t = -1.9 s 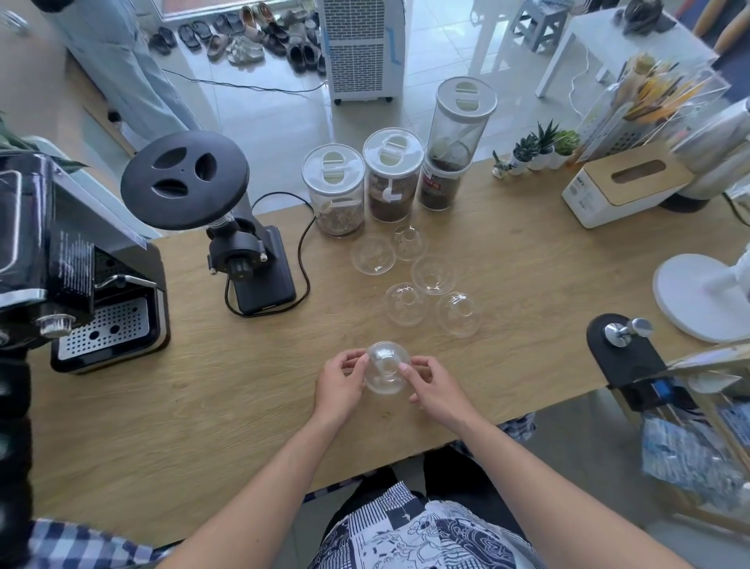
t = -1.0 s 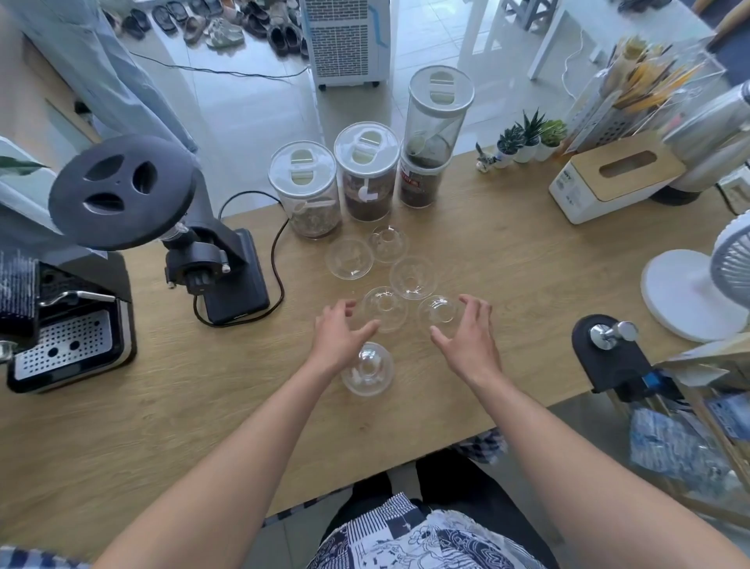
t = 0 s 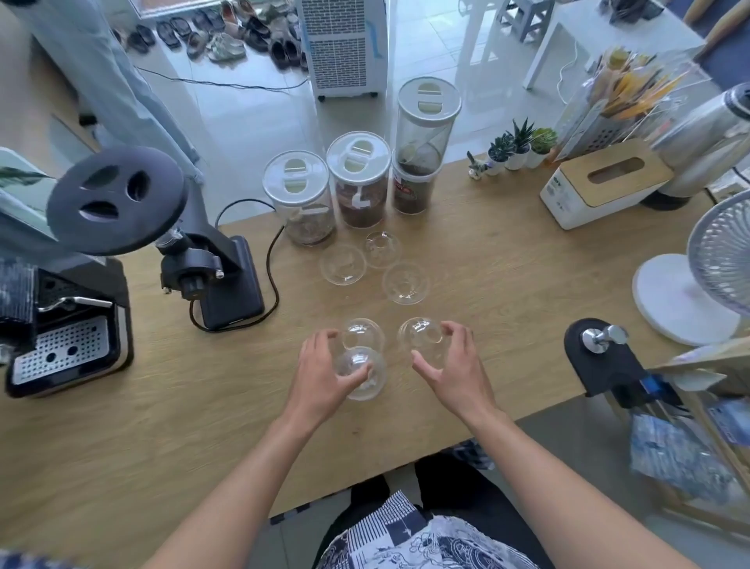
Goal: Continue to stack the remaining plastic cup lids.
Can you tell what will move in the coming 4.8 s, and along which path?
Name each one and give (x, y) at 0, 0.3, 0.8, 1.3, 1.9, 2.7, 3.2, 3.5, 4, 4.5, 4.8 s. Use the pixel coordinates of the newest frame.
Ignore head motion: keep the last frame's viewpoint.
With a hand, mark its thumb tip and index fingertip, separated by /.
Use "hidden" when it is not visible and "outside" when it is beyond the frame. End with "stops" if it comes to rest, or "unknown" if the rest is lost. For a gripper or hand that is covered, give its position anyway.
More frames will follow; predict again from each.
stack of clear plastic dome lids: (361, 374) (361, 374) (376, 372) (379, 362) (381, 359) (381, 359) (381, 359) (381, 359) (382, 357) (374, 347) (376, 343)
clear plastic dome lid: (361, 340) (356, 370) hidden hidden hidden hidden hidden hidden hidden hidden hidden
clear plastic dome lid: (422, 338) (389, 349) hidden hidden hidden hidden hidden hidden hidden hidden hidden
clear plastic dome lid: (343, 264) (343, 264) (343, 264) (343, 264) (343, 264) (329, 294) (359, 334) (371, 346) hidden hidden hidden
clear plastic dome lid: (407, 283) (407, 283) (407, 283) (407, 283) (407, 283) (409, 306) (383, 355) hidden hidden hidden hidden
left hand: (373, 365)/(338, 331) (364, 397)/(339, 355) (363, 402)/(345, 349) (362, 393)/(351, 348) (335, 305)/(339, 294) (319, 294)/(319, 289) (333, 339)/(339, 326) (344, 350)/(350, 339) (350, 348)/(355, 339) (347, 340)/(353, 332) (351, 335)/(355, 328)
right hand: (412, 350)/(446, 322) (380, 365)/(411, 330) (367, 392)/(387, 348) (380, 391)/(389, 344) (408, 319)/(411, 316) (434, 290)/(427, 302) (395, 338)/(401, 337) (406, 340)/(404, 333) (395, 397)/(389, 322) (376, 377)/(388, 320) (376, 372)/(388, 313)

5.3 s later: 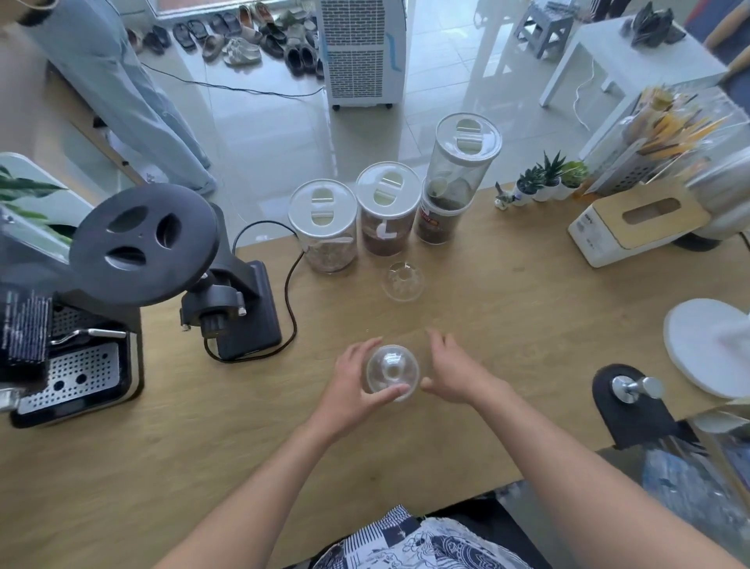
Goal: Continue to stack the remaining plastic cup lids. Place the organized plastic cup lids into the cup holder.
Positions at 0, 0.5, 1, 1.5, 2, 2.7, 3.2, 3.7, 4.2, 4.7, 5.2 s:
stack of clear plastic dome lids: (391, 372) (368, 371) (354, 376) (351, 379) (357, 403) (350, 434) (319, 489) outside outside outside outside
clear plastic dome lid: (402, 282) (402, 281) (391, 311) (351, 373) hidden hidden hidden hidden hidden hidden hidden
left hand: (407, 386)/(380, 339) (381, 393)/(364, 342) (375, 404)/(340, 340) (363, 411)/(342, 358) (330, 419)/(328, 382) (339, 426)/(320, 414) (305, 486)/(303, 480) outside outside outside outside
right hand: (414, 381)/(428, 328) (392, 304)/(409, 268) (381, 330)/(403, 296) (347, 400)/(353, 350) (347, 434)/(358, 377) (352, 435)/(368, 427) (314, 498)/(339, 469) outside/(277, 558) outside outside outside

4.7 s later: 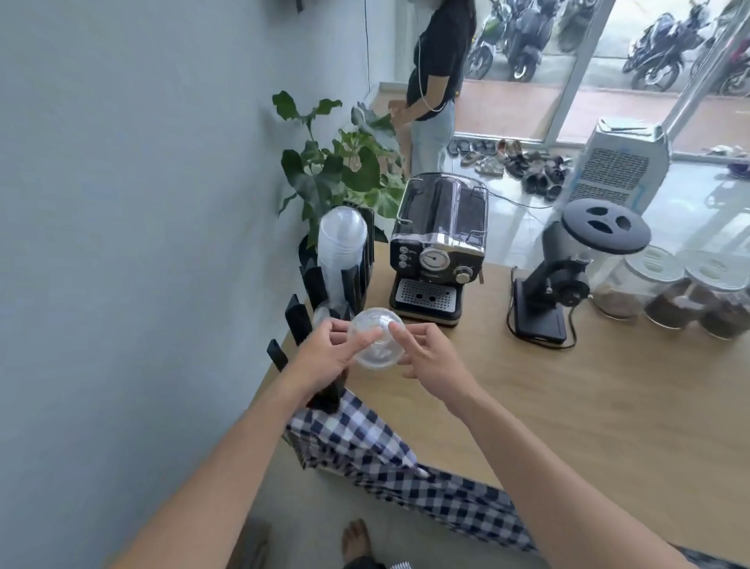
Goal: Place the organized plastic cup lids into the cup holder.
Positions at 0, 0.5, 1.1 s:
stack of clear plastic dome lids: (377, 338) (297, 321) (305, 342)
left hand: (383, 328)/(360, 328) (294, 307)/(283, 311) (308, 330)/(298, 343)
right hand: (395, 320)/(399, 332) (324, 304)/(322, 322) (322, 319)/(333, 343)

